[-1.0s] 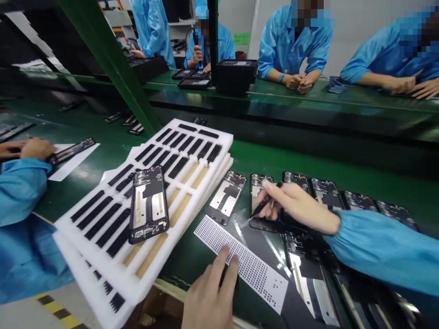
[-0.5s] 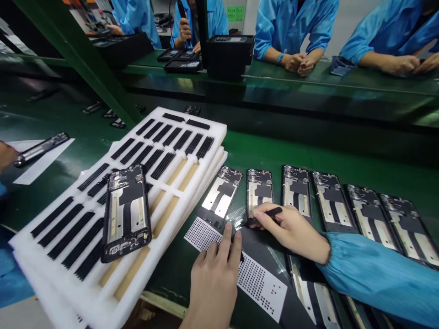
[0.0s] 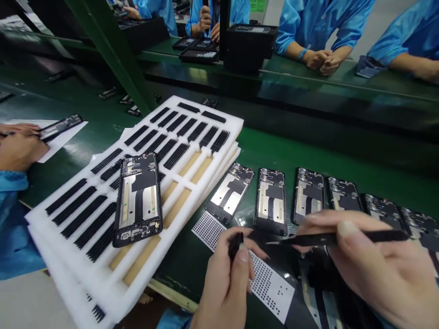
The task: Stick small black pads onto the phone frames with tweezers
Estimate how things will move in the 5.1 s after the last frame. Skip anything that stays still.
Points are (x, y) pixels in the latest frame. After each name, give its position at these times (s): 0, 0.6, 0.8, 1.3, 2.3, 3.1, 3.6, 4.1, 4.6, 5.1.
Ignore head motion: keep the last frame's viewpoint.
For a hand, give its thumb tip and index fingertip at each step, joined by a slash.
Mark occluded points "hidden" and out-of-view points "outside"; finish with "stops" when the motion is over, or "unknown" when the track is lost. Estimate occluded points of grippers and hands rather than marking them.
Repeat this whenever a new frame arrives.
black tweezers: (336, 239) (323, 249) (326, 255) (311, 252) (325, 250) (336, 223) (334, 223) (334, 224) (375, 263) (371, 275)
small black plastic part: (236, 247) (254, 249) (255, 251) hidden hidden hidden hidden (277, 268) (301, 270) (299, 273)
white sheet of black dot pads: (241, 265) (241, 265) (241, 265) (244, 257) (240, 258) (243, 252) (242, 252) (245, 253) stops
left hand: (242, 245)/(247, 233) (268, 256)/(277, 242) (257, 243)/(277, 241) (237, 278)/(249, 256) (255, 300)/(266, 276) (274, 266)/(292, 248) (271, 264)/(291, 249) (286, 264)/(284, 257) (320, 275)/(324, 274) (318, 284)/(329, 292)
right hand: (335, 224)/(304, 229) (314, 237)/(293, 235) (309, 245)/(293, 235) (298, 246)/(288, 254) (310, 248)/(300, 247) (330, 217)/(317, 226) (328, 216)/(315, 225) (326, 216)/(313, 226) (366, 256)/(347, 266) (357, 268)/(341, 269)

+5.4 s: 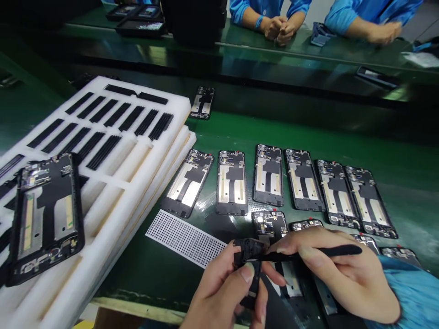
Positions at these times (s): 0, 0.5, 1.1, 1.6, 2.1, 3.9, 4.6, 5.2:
black tweezers: (312, 253) (301, 200) (231, 222) (268, 252) (268, 256) (357, 151) (352, 155) (344, 154)
small black plastic part: (249, 258) (212, 273) hidden hidden hidden (317, 204) hidden hidden
white sheet of black dot pads: (199, 247) (199, 247) (202, 255) (201, 251) (201, 250) hidden hidden hidden
left hand: (254, 260)/(272, 268) (216, 272)/(220, 244) (182, 281)/(204, 248) (220, 293)/(236, 267) (221, 298)/(233, 269) (307, 206)/(330, 202) unknown
right hand: (302, 250)/(284, 249) (289, 196)/(275, 207) (227, 224)/(218, 227) (267, 256)/(250, 257) (265, 259)/(250, 263) (358, 145)/(330, 162) (347, 152)/(333, 157) (337, 153)/(327, 155)

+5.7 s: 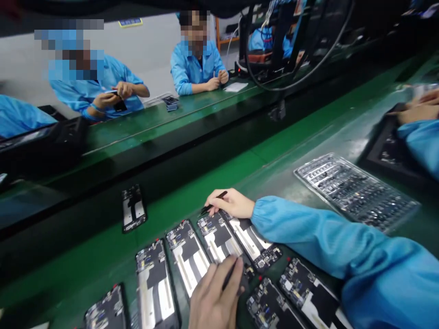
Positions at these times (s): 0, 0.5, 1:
left hand: (232, 284)/(241, 262) (236, 297)/(247, 272) (228, 298)/(246, 269)

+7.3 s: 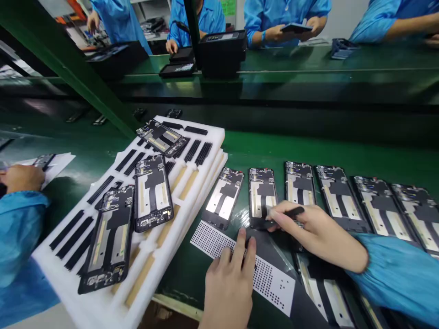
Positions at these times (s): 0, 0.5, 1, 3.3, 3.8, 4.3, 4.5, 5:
black tweezers: (283, 218) (281, 231) (274, 224) hidden hidden hidden hidden hidden
black phone frame: (339, 196) (339, 196) (339, 196) (339, 196) (339, 196) (330, 158) (335, 132) (343, 131)
black phone frame: (381, 208) (381, 208) (381, 208) (381, 208) (375, 202) (362, 154) (365, 148) (371, 136)
white sheet of black dot pads: (242, 267) (239, 278) (240, 278) hidden hidden (211, 249) stops
left hand: (231, 271)/(251, 239) (235, 273)/(254, 247) (234, 276)/(253, 249) unknown
right hand: (272, 214)/(268, 224) (275, 229)/(270, 238) (265, 221)/(261, 232) (405, 215)/outside (385, 201)/(421, 195) (331, 156)/(336, 151) (332, 127)/(336, 129) (283, 180)/(302, 164)

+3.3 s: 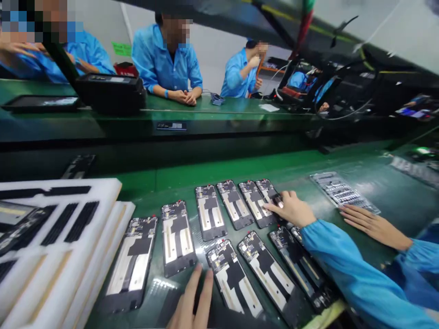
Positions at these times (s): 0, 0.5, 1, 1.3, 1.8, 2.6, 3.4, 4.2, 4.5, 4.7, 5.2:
black phone frame: (133, 260) (133, 260) (133, 260) (133, 260) (133, 260) (134, 268) (149, 192) (139, 165) stops
black phone frame: (178, 237) (178, 237) (178, 237) (178, 237) (178, 237) (185, 239) (172, 172) stops
black phone frame: (211, 211) (211, 211) (211, 211) (211, 211) (209, 216) (205, 159) stops
black phone frame: (235, 204) (235, 204) (226, 178) (221, 161) (229, 159) stops
black phone frame: (257, 202) (254, 201) (241, 170) (243, 165) (248, 157) stops
black phone frame: (233, 279) (233, 279) (233, 279) (233, 279) (233, 279) (233, 279) (233, 279) (231, 274) (228, 249) (231, 240) (296, 190)
black phone frame: (269, 271) (269, 271) (269, 271) (269, 271) (269, 271) (269, 271) (269, 271) (268, 276) (283, 254) (297, 221) (325, 194)
right hand: (268, 202)/(281, 199) (257, 199)/(269, 188) (227, 176)/(229, 171) (219, 157)/(223, 158) (199, 209)/(211, 189) (196, 218)/(206, 227) unknown

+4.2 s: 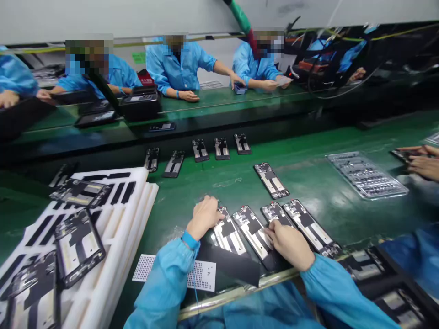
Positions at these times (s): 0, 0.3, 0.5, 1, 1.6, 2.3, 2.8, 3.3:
black phone frame: (152, 159) (152, 159) (152, 159) (152, 159) (152, 159) (152, 159) (171, 163) (175, 210)
black phone frame: (174, 164) (174, 164) (174, 164) (174, 164) (174, 164) (185, 164) stops
black phone frame: (228, 234) (224, 217) (226, 210) (296, 172) (293, 171) stops
black phone frame: (255, 236) (267, 220) (287, 197) (328, 174) (334, 176) hidden hidden hidden
white sheet of black dot pads: (176, 272) (176, 272) (176, 272) (176, 272) (176, 272) (155, 276) (141, 279) (169, 285)
left hand: (221, 213)/(216, 207) (214, 195)/(210, 193) (219, 183)/(213, 182) (295, 153)/(288, 149) (255, 219)/(255, 220) unknown
right hand: (267, 229)/(270, 234) (275, 215)/(279, 223) (296, 193)/(300, 199) (330, 179)/(336, 177) (313, 224)/(319, 231) (172, 159)/(175, 155) (168, 163)/(173, 158) (189, 202)/(200, 207)

